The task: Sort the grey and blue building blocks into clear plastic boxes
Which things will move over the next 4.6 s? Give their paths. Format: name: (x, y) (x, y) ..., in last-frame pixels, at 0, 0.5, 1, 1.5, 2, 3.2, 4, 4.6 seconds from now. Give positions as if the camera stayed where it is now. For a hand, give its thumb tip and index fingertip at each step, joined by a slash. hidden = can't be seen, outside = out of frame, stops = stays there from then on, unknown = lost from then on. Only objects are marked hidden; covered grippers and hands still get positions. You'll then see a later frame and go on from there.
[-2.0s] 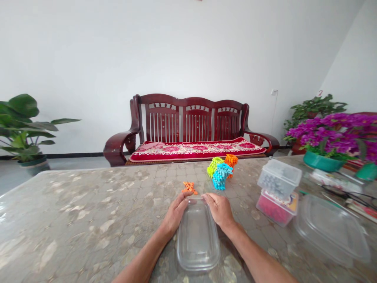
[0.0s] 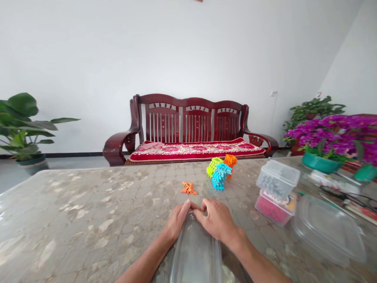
clear plastic box: (197, 252) (197, 251) (201, 253) (204, 254) (205, 257) (207, 266) (188, 269) (183, 252)
clear plastic lid: (197, 248) (198, 248) (202, 250) (205, 251) (207, 255) (213, 263) (205, 267) (204, 249)
left hand: (191, 199)/(202, 213) (189, 198)/(199, 220) (192, 202)/(203, 222) (195, 207)/(203, 226) (200, 213)/(203, 227) unknown
right hand: (198, 210)/(204, 214) (192, 212)/(204, 215) (192, 215)/(204, 217) (194, 216)/(208, 218) (192, 233)/(204, 224) (197, 241)/(211, 231) (193, 225)/(209, 223) (201, 204)/(215, 209)

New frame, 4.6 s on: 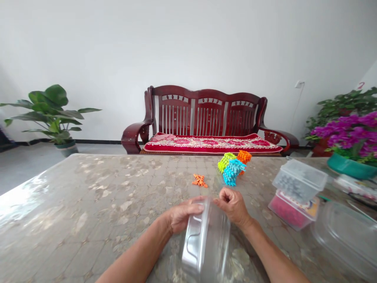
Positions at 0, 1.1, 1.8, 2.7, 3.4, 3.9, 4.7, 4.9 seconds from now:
clear plastic box: (195, 240) (182, 199) (189, 193) (200, 197) (203, 196) stops
clear plastic lid: (216, 240) (218, 228) (240, 226) (242, 223) (244, 219) stops
left hand: (202, 209)/(210, 200) (172, 181)/(171, 172) (173, 182)/(169, 175) (185, 187)/(184, 177) (196, 206)/(193, 181) stops
right hand: (213, 198)/(226, 204) (200, 223)/(202, 196) (235, 202)/(231, 204) (227, 200)/(226, 202) (228, 197)/(226, 200) (246, 175)/(245, 175) (242, 166)/(241, 164) (243, 166)/(242, 165)

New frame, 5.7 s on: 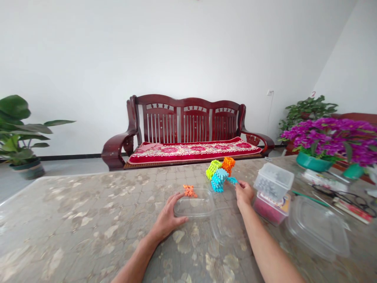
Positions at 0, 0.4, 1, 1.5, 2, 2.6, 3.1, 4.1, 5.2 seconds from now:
bunch of pale blue blocks: (221, 174) (222, 173) (221, 173) (195, 193) (191, 201) (194, 206) (195, 210) (185, 206) (179, 204)
left hand: (189, 218)/(184, 195) (189, 219)/(185, 195) (190, 219)/(186, 194) (190, 219)/(183, 192) (190, 219)/(183, 191) (189, 219)/(184, 192) (184, 215)/(187, 200) (169, 206)/(173, 196) (175, 206)/(180, 202)
right hand: (235, 183)/(235, 182) (222, 172)/(229, 167) (219, 176)/(224, 169) (195, 202)/(192, 185) (194, 209)/(185, 192) (203, 211)/(192, 196) (201, 198)/(197, 200) (206, 199)/(206, 191) (190, 203)/(186, 205)

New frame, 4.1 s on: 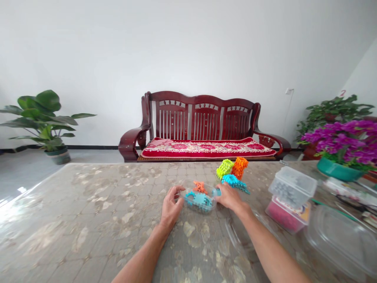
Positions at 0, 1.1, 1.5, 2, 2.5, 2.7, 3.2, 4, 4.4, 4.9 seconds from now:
clear plastic box: (199, 200) (204, 199) stops
bunch of pale blue blocks: (199, 201) (195, 199) (208, 202) stops
bunch of bright blue blocks: hidden (228, 180) (228, 180) (229, 181) (226, 176) (210, 183) (202, 195) (198, 198) (197, 196) (200, 195)
left hand: (180, 200)/(184, 191) (186, 200)/(191, 197) stops
right hand: (216, 198)/(216, 189) (201, 199)/(197, 201) (222, 178)/(219, 174) (230, 182)/(231, 176) (226, 180)/(227, 173) (213, 190)/(210, 179) (212, 199)/(204, 185) (205, 201)/(201, 198) (203, 195)/(202, 196) (227, 179)/(229, 172)

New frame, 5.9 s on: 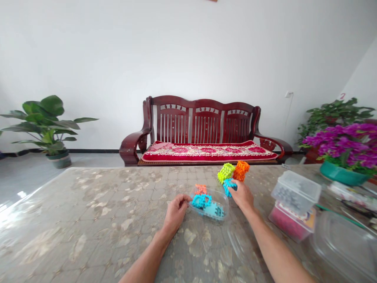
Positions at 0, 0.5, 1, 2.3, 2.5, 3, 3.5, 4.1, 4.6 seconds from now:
bunch of mixed blue blocks: (229, 185) (229, 181) (227, 182) (221, 184) (207, 192) (204, 199) (201, 203) (206, 204) (206, 204)
right hand: (230, 187)/(232, 181) (230, 183)/(230, 178) (227, 186)/(227, 181) (220, 190)/(220, 182) (211, 200)/(208, 190) (210, 204)/(205, 194) (212, 206)/(205, 203) (227, 185)/(227, 179) (226, 187)/(229, 181)

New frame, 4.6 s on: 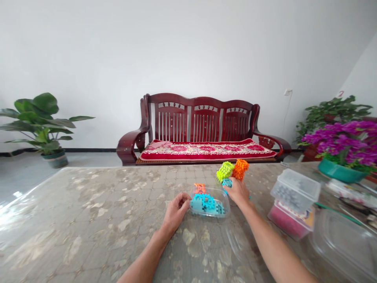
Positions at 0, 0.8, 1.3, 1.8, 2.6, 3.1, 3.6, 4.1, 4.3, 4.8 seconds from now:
bunch of grey-blue blocks: (227, 183) (199, 196) (200, 201) stops
bunch of flat bright blue blocks: hidden (235, 190) (235, 190) (235, 190) (231, 189) (231, 188) (230, 189) (230, 190) (230, 190) (217, 193)
right hand: (225, 185)/(228, 180) (200, 203)/(197, 185) (203, 204)/(198, 189) (204, 201)/(197, 192) (237, 192)/(238, 183) (237, 190)/(240, 180) (240, 192)/(237, 185) (243, 196)/(239, 191) (242, 197)/(239, 191) (220, 197)/(216, 190)

